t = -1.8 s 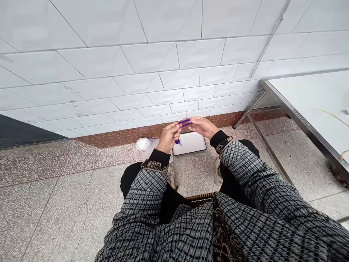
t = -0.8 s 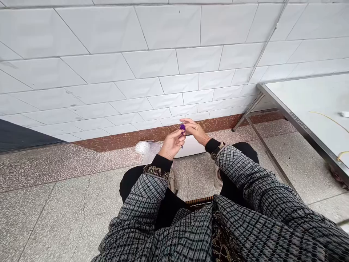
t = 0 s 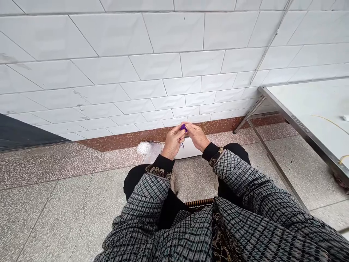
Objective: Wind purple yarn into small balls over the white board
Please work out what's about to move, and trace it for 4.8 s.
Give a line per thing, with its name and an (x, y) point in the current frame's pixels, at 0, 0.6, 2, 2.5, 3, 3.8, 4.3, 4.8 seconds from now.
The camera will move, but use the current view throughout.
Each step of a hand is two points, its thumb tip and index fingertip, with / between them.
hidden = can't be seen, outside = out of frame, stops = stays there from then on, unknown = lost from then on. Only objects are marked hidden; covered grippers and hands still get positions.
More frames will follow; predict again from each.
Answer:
purple yarn ball: (183, 127) (185, 127) (190, 138) (192, 145) (193, 137) (195, 139) (194, 134) (191, 142)
left hand: (186, 131)/(186, 125) (189, 130)/(184, 128) (192, 140)/(189, 140) (186, 138)/(186, 140) (194, 143)/(196, 146) (195, 144)/(196, 148) (195, 144)/(196, 148) (189, 140)/(190, 140)
right hand: (184, 124)/(182, 126) (187, 125)/(184, 129) (189, 139)/(192, 137) (192, 145)/(194, 143) (195, 136)/(195, 136) (197, 140)/(197, 139) (194, 134)/(196, 133) (192, 142)/(193, 140)

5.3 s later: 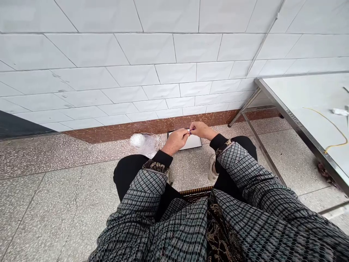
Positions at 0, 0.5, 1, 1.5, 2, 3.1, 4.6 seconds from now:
purple yarn ball: (189, 131) (185, 124) (182, 126) (188, 122) (188, 136) (187, 132) (190, 132)
left hand: (188, 135)/(189, 138) (186, 126)/(185, 127) (183, 129)/(183, 128) (184, 130)/(185, 129) (185, 133)/(186, 136) (183, 131)/(186, 133) (186, 133)/(189, 136)
right hand: (192, 132)/(191, 131) (184, 124)/(189, 124) (184, 128)/(186, 126) (185, 124)/(189, 124) (190, 138)/(189, 135) (188, 134)/(187, 131) (191, 133)/(190, 131)

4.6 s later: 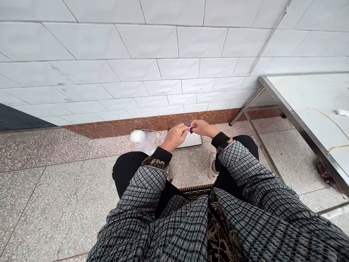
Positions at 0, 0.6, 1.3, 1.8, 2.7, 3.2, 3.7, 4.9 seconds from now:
purple yarn ball: (191, 130) (192, 121) (192, 117) (188, 131) (188, 130) (186, 122) (186, 124) (188, 132)
left hand: (187, 131)/(190, 133) (190, 135)/(193, 138) (190, 136)/(192, 139) (182, 127)/(185, 127) (184, 128)/(186, 128) (185, 126)/(184, 126) (185, 127)/(185, 127) (185, 128)/(186, 132)
right hand: (193, 131)/(192, 128) (192, 123)/(194, 121) (192, 119)/(194, 118) (189, 132)/(188, 130) (189, 133)/(188, 131) (186, 125)/(187, 123) (185, 126)/(187, 124) (191, 134)/(189, 131)

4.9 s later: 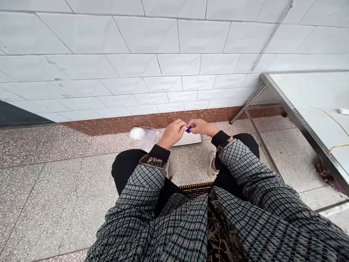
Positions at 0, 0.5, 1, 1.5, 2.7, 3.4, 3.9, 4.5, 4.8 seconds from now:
purple yarn ball: (188, 130) (190, 122) (188, 121) (191, 127) (189, 119) (187, 127) (186, 117) (187, 120) (188, 121)
left hand: (185, 126)/(186, 130) (191, 132)/(193, 136) (185, 126)/(187, 129) (187, 129)/(189, 132) (189, 130)/(190, 133) (183, 123)/(186, 125) (185, 120)/(186, 119) (185, 123)/(186, 123) (185, 123)/(187, 123)
right hand: (191, 132)/(189, 129) (191, 123)/(192, 121) (188, 123)/(189, 120) (192, 130)/(191, 128) (189, 120)/(191, 118) (187, 129)/(187, 126) (184, 119)/(189, 118) (186, 123)/(188, 121) (187, 123)/(188, 120)

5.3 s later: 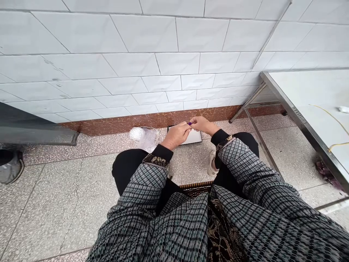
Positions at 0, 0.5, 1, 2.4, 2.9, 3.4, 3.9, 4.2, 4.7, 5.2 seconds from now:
purple yarn ball: (190, 124) (192, 116) (188, 131) (191, 124) (192, 116) (188, 132) (192, 119) (189, 133) (187, 119) (187, 124)
left hand: (189, 129)/(190, 131) (190, 130)/(191, 133) (184, 124)/(186, 126) (190, 130)/(192, 133) (190, 132)/(192, 135) (183, 124)/(186, 127) (191, 132)/(193, 135) (184, 126)/(188, 126) (186, 123)/(186, 122) (184, 127)/(185, 126)
right hand: (190, 128)/(190, 125) (189, 118)/(192, 117) (189, 133)/(187, 132) (193, 127)/(192, 125) (191, 118)/(193, 116) (190, 133)/(188, 131) (192, 122)/(193, 120) (191, 134)/(189, 133) (186, 121)/(188, 119) (186, 124)/(188, 121)

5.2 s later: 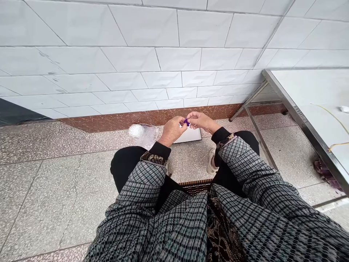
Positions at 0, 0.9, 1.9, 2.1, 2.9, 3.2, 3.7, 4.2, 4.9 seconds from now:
purple yarn ball: (187, 122) (189, 129) (188, 119) (190, 119) (190, 128) (189, 116) (185, 119) (186, 115) (190, 110)
left hand: (184, 124)/(185, 124) (184, 123)/(186, 125) (188, 126)/(189, 128) (190, 129)/(192, 132) (186, 125)/(188, 129) (189, 126)/(191, 129) (184, 118)/(183, 122) (182, 110)/(182, 115) (186, 115)/(188, 118)
right hand: (186, 122)/(188, 119) (189, 129)/(188, 128) (188, 120)/(189, 117) (191, 120)/(191, 118) (191, 127)/(189, 124) (189, 117)/(190, 115) (187, 120)/(187, 117) (187, 115)/(187, 112) (190, 111)/(189, 110)

